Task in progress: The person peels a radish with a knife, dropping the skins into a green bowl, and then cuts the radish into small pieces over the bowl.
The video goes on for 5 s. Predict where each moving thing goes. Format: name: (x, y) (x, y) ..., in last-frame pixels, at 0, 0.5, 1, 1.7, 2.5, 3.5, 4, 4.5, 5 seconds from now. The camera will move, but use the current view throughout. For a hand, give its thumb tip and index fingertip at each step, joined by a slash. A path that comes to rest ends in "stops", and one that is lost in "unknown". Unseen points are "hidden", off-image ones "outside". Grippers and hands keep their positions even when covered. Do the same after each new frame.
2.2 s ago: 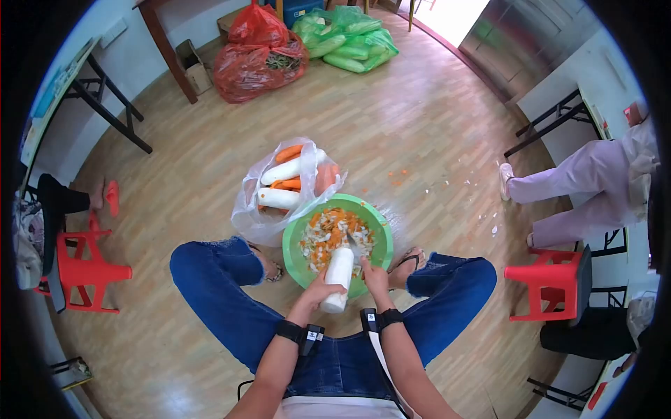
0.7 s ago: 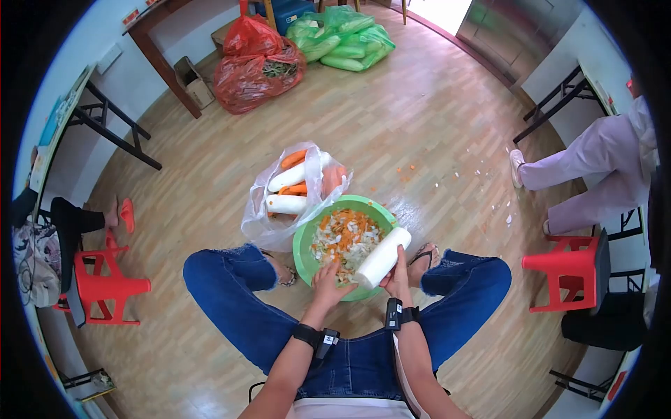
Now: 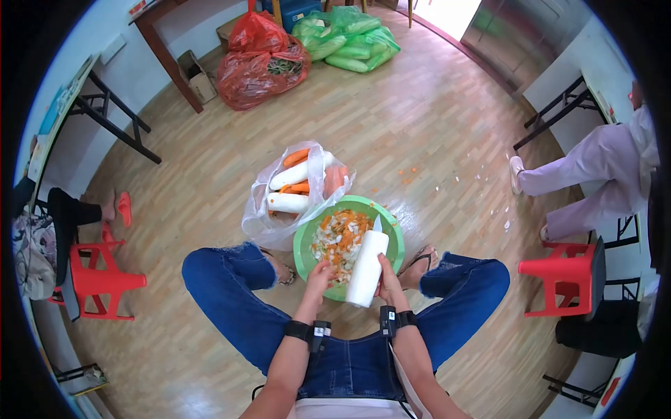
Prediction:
white radish: (367, 269) (341, 270) (350, 284) (347, 282) (352, 288) (344, 284) stops
small knife: (377, 225) (379, 239) (356, 252) (351, 254) (367, 245) (341, 262) stops
left hand: (333, 263)/(333, 257) (349, 273)/(348, 270) (356, 285)/(355, 281) (355, 286)/(352, 280) (358, 295)/(356, 286) (353, 291)/(348, 278) (352, 295)/(349, 280) (352, 294)/(346, 279) (350, 295)/(341, 277)
right hand: (379, 254)/(370, 260) (376, 256)/(383, 250) (368, 267)/(372, 273) (365, 268)/(371, 276) (370, 260)/(374, 267) (348, 278)/(358, 284) stops

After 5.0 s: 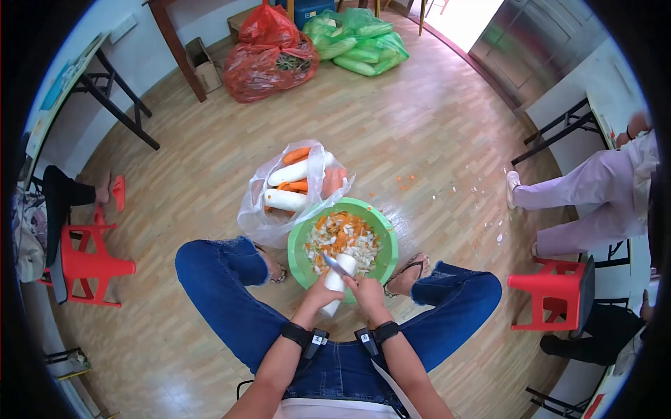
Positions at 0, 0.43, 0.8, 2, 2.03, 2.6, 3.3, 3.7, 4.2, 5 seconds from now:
small knife: (334, 265) (332, 266) (352, 255) (333, 264) (337, 262) (345, 256) (341, 262) (349, 254) (351, 252) (332, 263)
left hand: (342, 297)/(334, 278) (343, 299)/(332, 275) (344, 304)/(334, 280) (343, 284)/(327, 266) (344, 286)/(329, 267) (348, 297)/(334, 272) (347, 302)/(335, 277) (348, 307)/(335, 281) (347, 303)/(333, 277) (345, 302)/(330, 272)
right hand: (345, 279)/(353, 285) (348, 276)/(356, 283) (356, 267)/(363, 276) (346, 277)/(351, 285) (349, 275)/(354, 283) (353, 271)/(359, 279) (352, 274)/(360, 282) (357, 268)/(365, 277) (358, 268)/(366, 277) (344, 275)/(354, 283)

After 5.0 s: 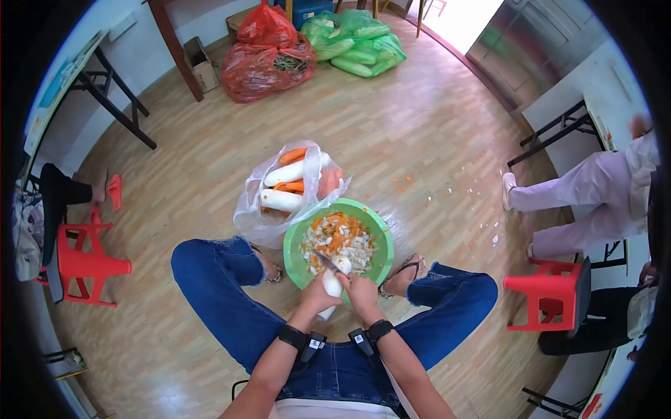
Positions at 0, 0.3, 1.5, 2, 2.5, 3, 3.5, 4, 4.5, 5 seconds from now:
small knife: (328, 263) (351, 251) (347, 254) (358, 251) (350, 251) (352, 250) (349, 248) (336, 259) stops
left hand: (341, 302)/(326, 272) (342, 308)/(329, 279) (343, 301)/(331, 278) (345, 302)/(335, 282) (342, 299)/(335, 281) (346, 293)/(340, 283) (340, 285)/(342, 287) stops
right hand: (340, 276)/(349, 283) (359, 265)/(364, 277) (351, 269)/(359, 279) (363, 266)/(367, 275) (356, 266)/(361, 276) (358, 266)/(361, 277) (354, 266)/(358, 277) (344, 272)/(349, 280) stops

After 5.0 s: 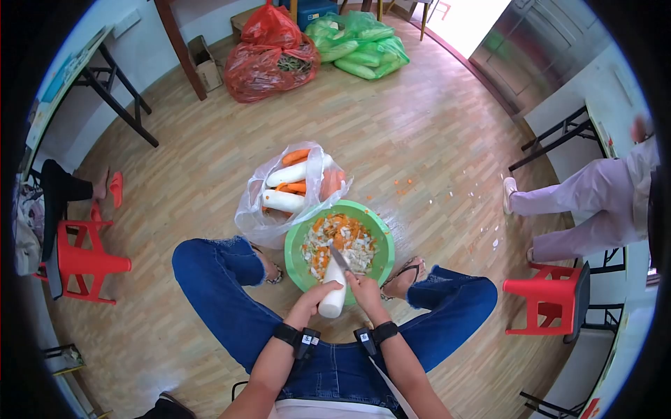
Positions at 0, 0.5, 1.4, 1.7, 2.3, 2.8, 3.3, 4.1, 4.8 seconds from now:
white radish: (333, 286) (341, 292) (329, 282) (338, 286) (345, 294) (339, 286) (334, 284) (340, 286) (339, 283)
small knife: (340, 260) (359, 251) (336, 263) (349, 255) (362, 255) (350, 251) (339, 258) (353, 251) (367, 251)
left hand: (340, 287)/(341, 287) (348, 297)/(347, 293) (334, 281)/(335, 281) (341, 284)/(344, 285) (349, 297)/(349, 298) (341, 283)/(344, 286) stops
right hand: (348, 273)/(353, 283) (362, 265)/(364, 278) (343, 275)/(348, 285) (355, 270)/(359, 281) (365, 268)/(366, 281) (355, 267)/(358, 281) (347, 272)/(350, 282) (355, 268)/(358, 283) (371, 266)/(367, 281)

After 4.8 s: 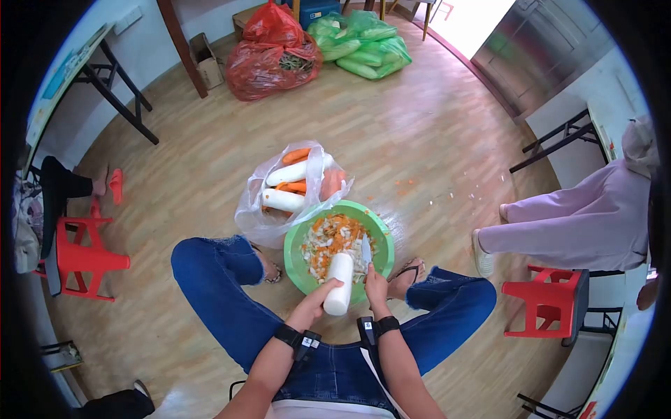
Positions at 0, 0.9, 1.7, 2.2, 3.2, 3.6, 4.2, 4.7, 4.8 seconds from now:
small knife: (367, 251) (337, 257) (368, 249) (348, 253) (370, 248) (355, 254) (357, 253) (345, 253) (361, 250)
left hand: (340, 284)/(344, 285) (329, 274)/(336, 276) (345, 290)/(352, 292) (333, 277)/(340, 279) (343, 285)/(346, 287) (344, 291)/(340, 287) (348, 295)/(345, 291) (337, 282)/(341, 285) (344, 287)/(347, 290)
right hand: (370, 267)/(366, 281) (349, 270)/(349, 283) (370, 263)/(368, 278) (352, 269)/(352, 280) (370, 265)/(365, 279) (358, 269)/(363, 278) (356, 267)/(362, 276) (350, 269)/(353, 281) (359, 266)/(362, 281)

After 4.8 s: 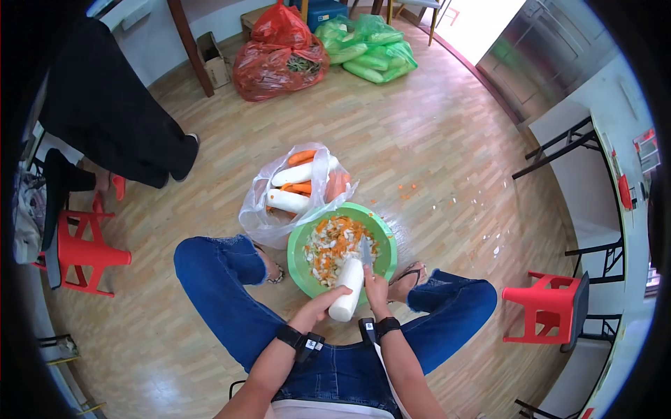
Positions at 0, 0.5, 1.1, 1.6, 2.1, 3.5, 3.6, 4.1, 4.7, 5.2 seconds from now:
white radish: (346, 289) (340, 285) (339, 283) (331, 279) (331, 280) (344, 288) stops
small knife: (365, 252) (353, 254) (351, 256) (338, 261) (337, 261) (357, 253) (354, 253) (361, 254) (363, 253) (354, 252)
left hand: (347, 288)/(349, 291) (339, 282)/(342, 285) (341, 282)/(346, 284) (335, 277)/(337, 281) (337, 277)/(341, 282) (346, 288)/(350, 289) (345, 283)/(350, 287) (345, 285)/(350, 288) (347, 286)/(350, 289) (340, 281)/(345, 285)
right hand: (363, 268)/(364, 283) (356, 270)/(358, 281) (353, 271)/(356, 281) (344, 274)/(350, 286) (345, 275)/(352, 285) (364, 268)/(368, 278) (361, 270)/(366, 282) (366, 268)/(368, 279) (365, 268)/(367, 284) (358, 268)/(360, 278)

